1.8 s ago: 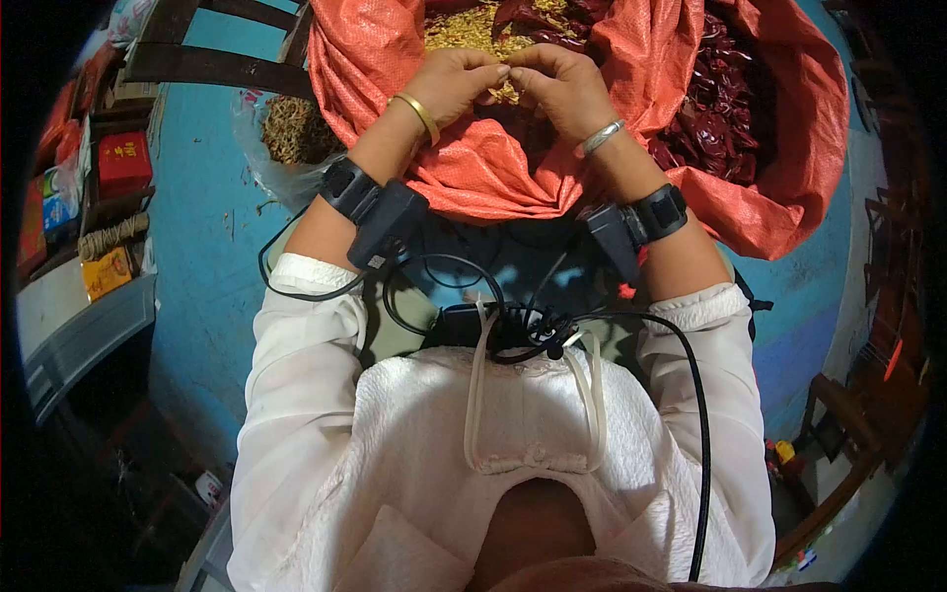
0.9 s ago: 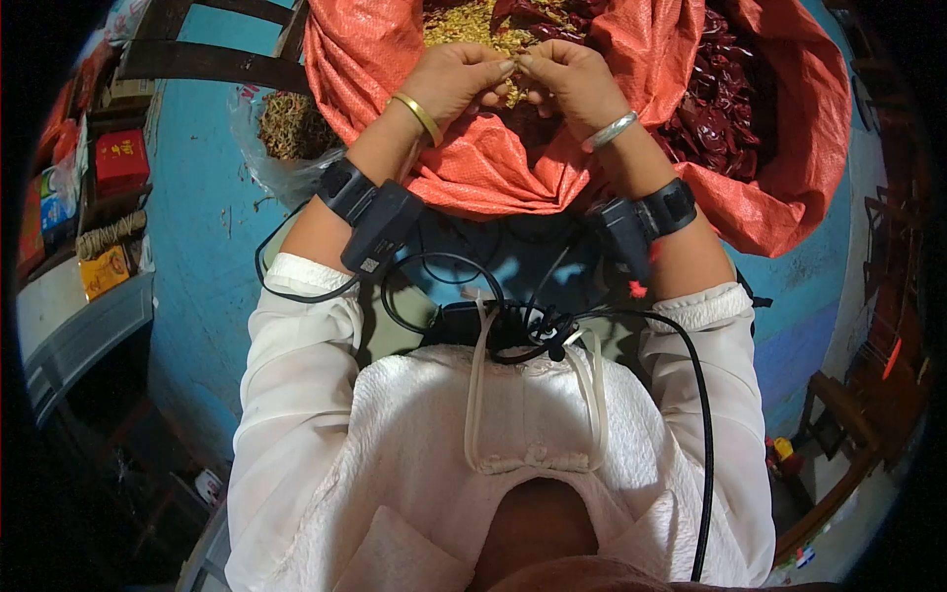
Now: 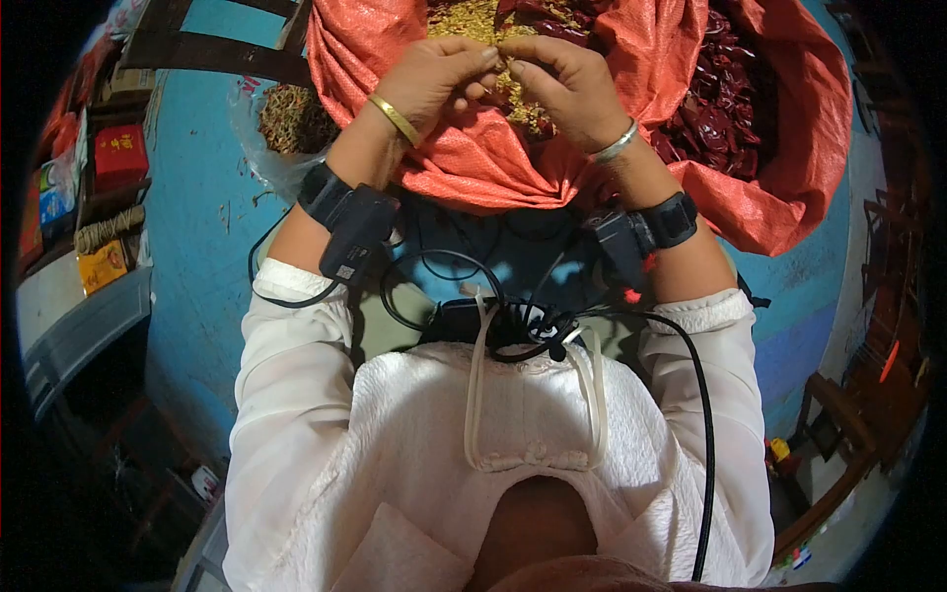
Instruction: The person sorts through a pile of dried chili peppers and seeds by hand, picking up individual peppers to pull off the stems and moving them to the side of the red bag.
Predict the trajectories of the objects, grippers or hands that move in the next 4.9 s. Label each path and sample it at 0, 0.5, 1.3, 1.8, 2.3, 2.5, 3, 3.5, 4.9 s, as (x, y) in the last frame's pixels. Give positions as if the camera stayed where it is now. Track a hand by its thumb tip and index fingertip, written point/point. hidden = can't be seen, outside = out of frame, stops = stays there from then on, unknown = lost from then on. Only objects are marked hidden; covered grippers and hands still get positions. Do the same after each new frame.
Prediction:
dried red chili pepper: hidden hidden hidden hidden (554, 63) (559, 54) (540, 39) (532, 65) hidden
left hand: (493, 52)/(499, 63) (253, 97)/(233, 96) (469, 79)/(465, 73) (520, 45)/(524, 43) (528, 34)/(527, 46) (516, 40)/(517, 42) (281, 65)/(285, 62) (467, 62)/(461, 49) (397, 59)/(390, 57)
right hand: (515, 67)/(506, 51) (489, 104)/(497, 88) (574, 71)/(571, 66) (585, 89)/(577, 82) (569, 72)/(569, 67) (570, 59)/(567, 66) (552, 46)/(550, 50) (547, 66)/(551, 57) (498, 105)/(501, 101)

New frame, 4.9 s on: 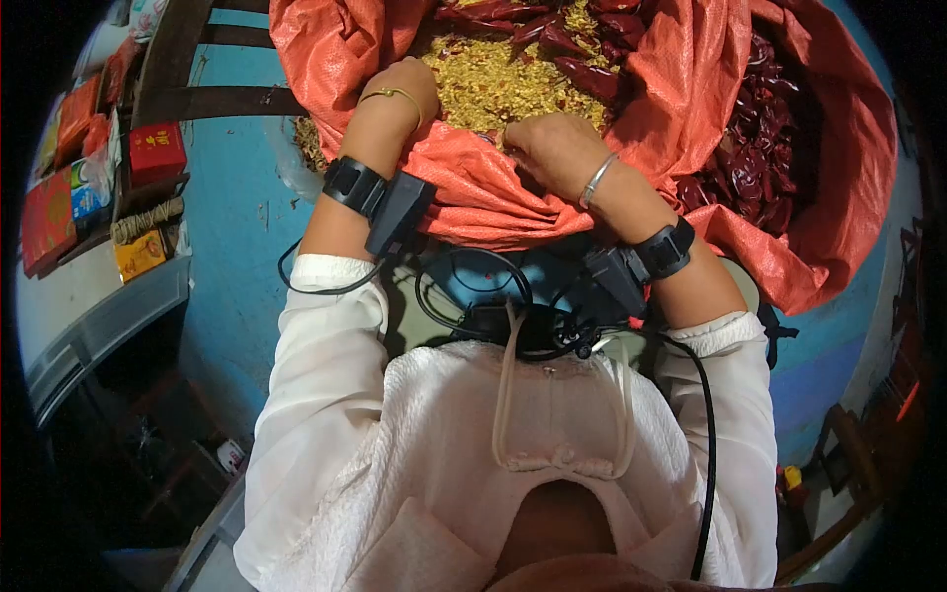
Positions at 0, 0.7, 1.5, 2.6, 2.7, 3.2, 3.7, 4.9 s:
left hand: (417, 94)/(411, 89) (430, 36)/(412, 37) (551, 53)/(572, 20) (481, 13)/outside (476, 5)/outside (481, 4)/(473, 3) outside (384, 30)/(391, 24)
right hand: (517, 153)/(521, 146) (535, 143)/(538, 138) (555, 133)/(561, 128) (589, 113)/(594, 113) (590, 113)/(594, 112) (591, 113)/(595, 113) (595, 115)/(596, 114) (583, 114)/(584, 108)

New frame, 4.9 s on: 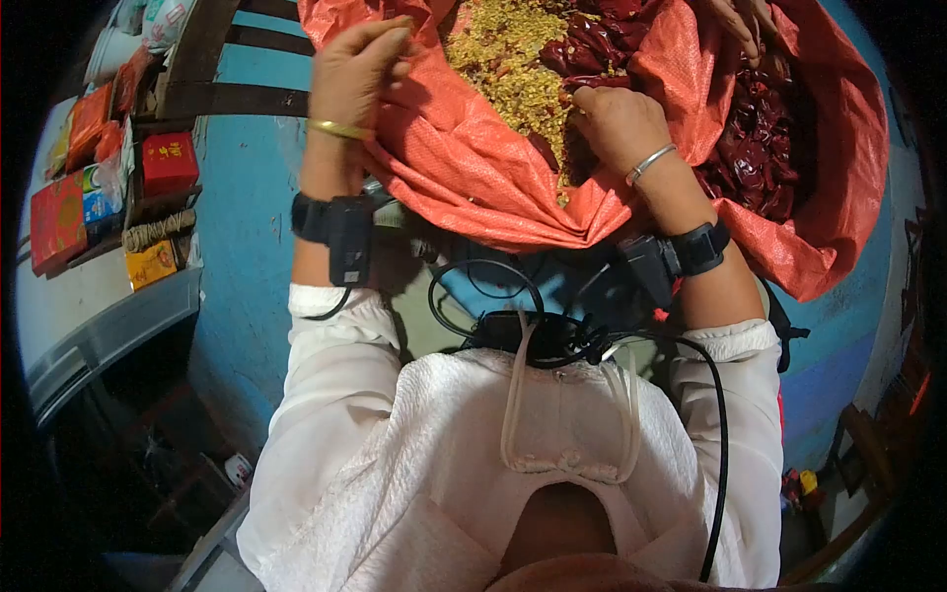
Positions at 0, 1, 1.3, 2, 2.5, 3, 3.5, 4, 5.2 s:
left hand: (400, 31)/(406, 27) (515, 87)/(514, 81) (424, 114)/(415, 111) (438, 89)/(431, 85) (556, 121)/(551, 111) (510, 54)/(507, 37) (514, 39)/(534, 33) (570, 57)/(593, 54) (509, 20)/(516, 11)
right hand: (587, 112)/(588, 107) (578, 118)/(578, 115) (588, 110)/(588, 108) (580, 112)/(592, 106) (582, 116)/(579, 111) (569, 93)/(571, 68) (559, 123)/(556, 84) (603, 90)/(613, 78) (603, 96)/(602, 79)

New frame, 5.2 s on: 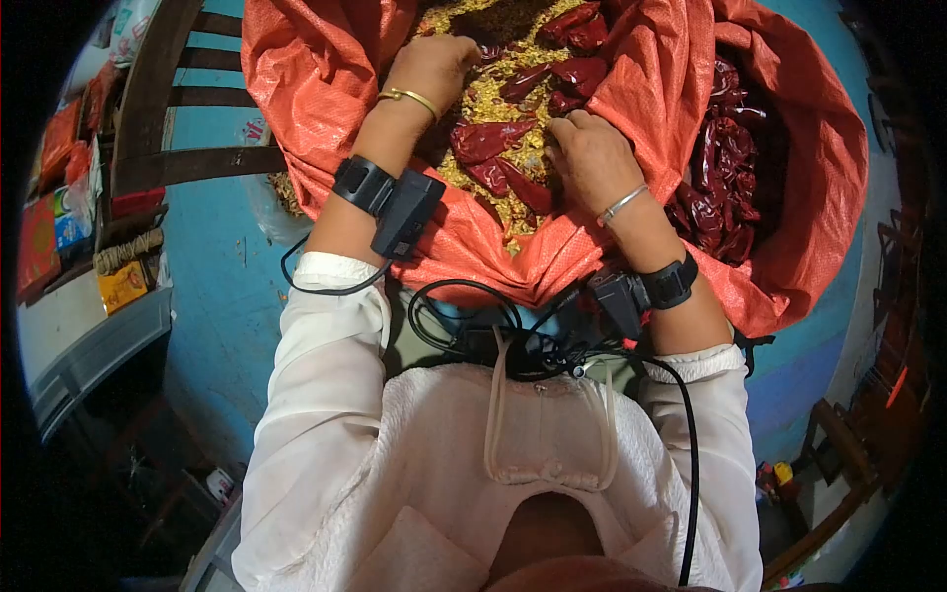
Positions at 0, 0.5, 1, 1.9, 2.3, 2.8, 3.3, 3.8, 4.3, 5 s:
bunch of dry chili stems: hidden hidden (478, 55) (478, 52) (478, 50) (458, 76) (463, 82) (469, 88) (365, 151) hidden
left hand: (464, 62)/(472, 51) (472, 47)/(475, 44) (475, 40)/(483, 38) (489, 70)/(484, 62) (475, 35)/(483, 43) (433, 28)/(482, 38) (488, 107)/(488, 86) (468, 80)/(480, 84) (324, 103)/(396, 99) (269, 182)/(262, 199)
right hand: (558, 148)/(558, 129) (552, 147)/(561, 142) (550, 147)/(559, 142) (554, 146)/(561, 143) (553, 150)/(556, 136) (547, 156)/(549, 142) (544, 161)/(554, 156) (544, 161)/(553, 158) (517, 177)/(526, 171) (497, 183)/(508, 169)

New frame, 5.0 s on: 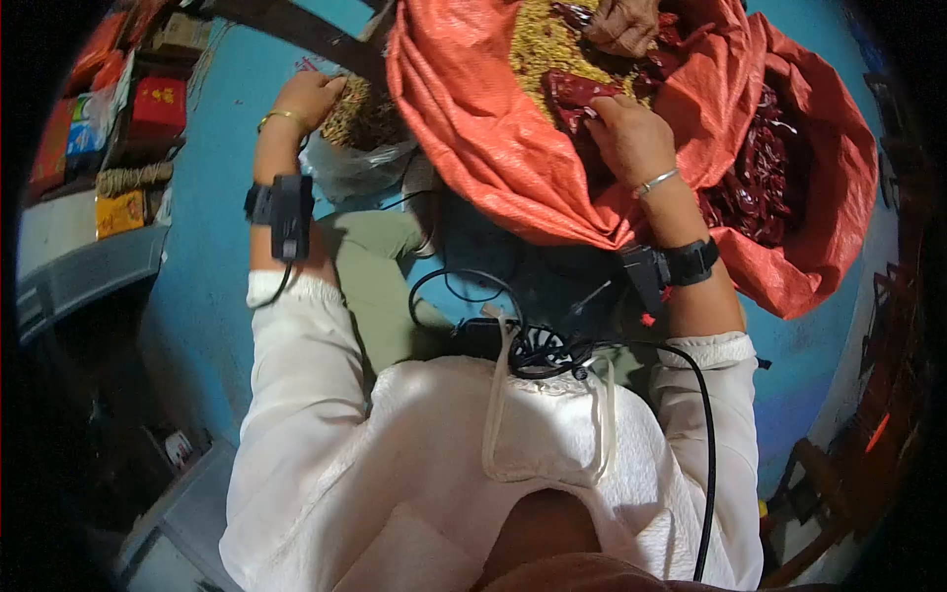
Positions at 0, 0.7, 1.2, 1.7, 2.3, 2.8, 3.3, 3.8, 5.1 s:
broad dried red chili pepper: (577, 90) (577, 90) (577, 90) (577, 90) (587, 93) (596, 95) (578, 75) (673, 65) (662, 58)
left hand: (345, 81)/(327, 101) (565, 27)/(566, 17) (567, 30)/(567, 22) (518, 4)/outside (548, 40)/(540, 33) (533, 36)/(528, 35) (572, 33)/(571, 31) (619, 78)/(621, 79) outside
right hand: (591, 123)/(602, 113) (595, 143)/(595, 129) (644, 76)/(637, 65) (631, 69)/(629, 58) (590, 135)/(584, 109) (619, 100)/(624, 86) (601, 84)/(597, 77) (679, 84)/(668, 83) (674, 78)/(663, 79)

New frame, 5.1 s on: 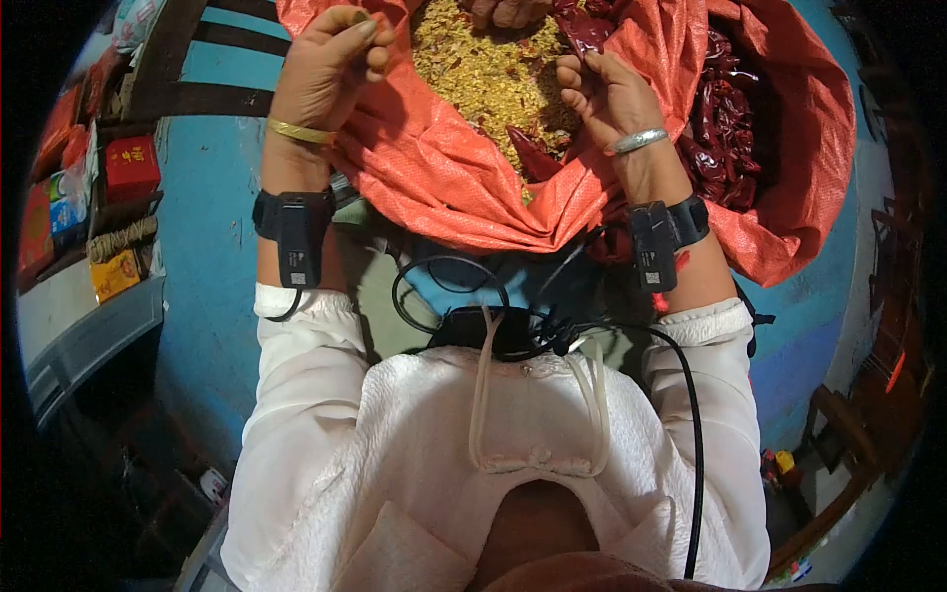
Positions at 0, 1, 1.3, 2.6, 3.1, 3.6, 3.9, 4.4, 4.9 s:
broad dried red chili pepper: (582, 31) (561, 39) (566, 40) (561, 66) (544, 65) (535, 72) (543, 67) (543, 62) (549, 62)
left hand: (364, 22)/(372, 21) (425, 77)/(427, 67) (490, 69)/(484, 61) (330, 94)/(342, 79) (260, 138)/(252, 133) (462, 70)/(464, 55) (454, 58)/(450, 53) (481, 67)/(488, 52) (402, 62)/(410, 51)
right hand: (593, 52)/(582, 55) (576, 59)/(566, 66) (578, 59)/(569, 66) (576, 83)/(572, 85) (559, 82)/(553, 85) (555, 86)/(548, 88) (564, 81)/(556, 85) stops

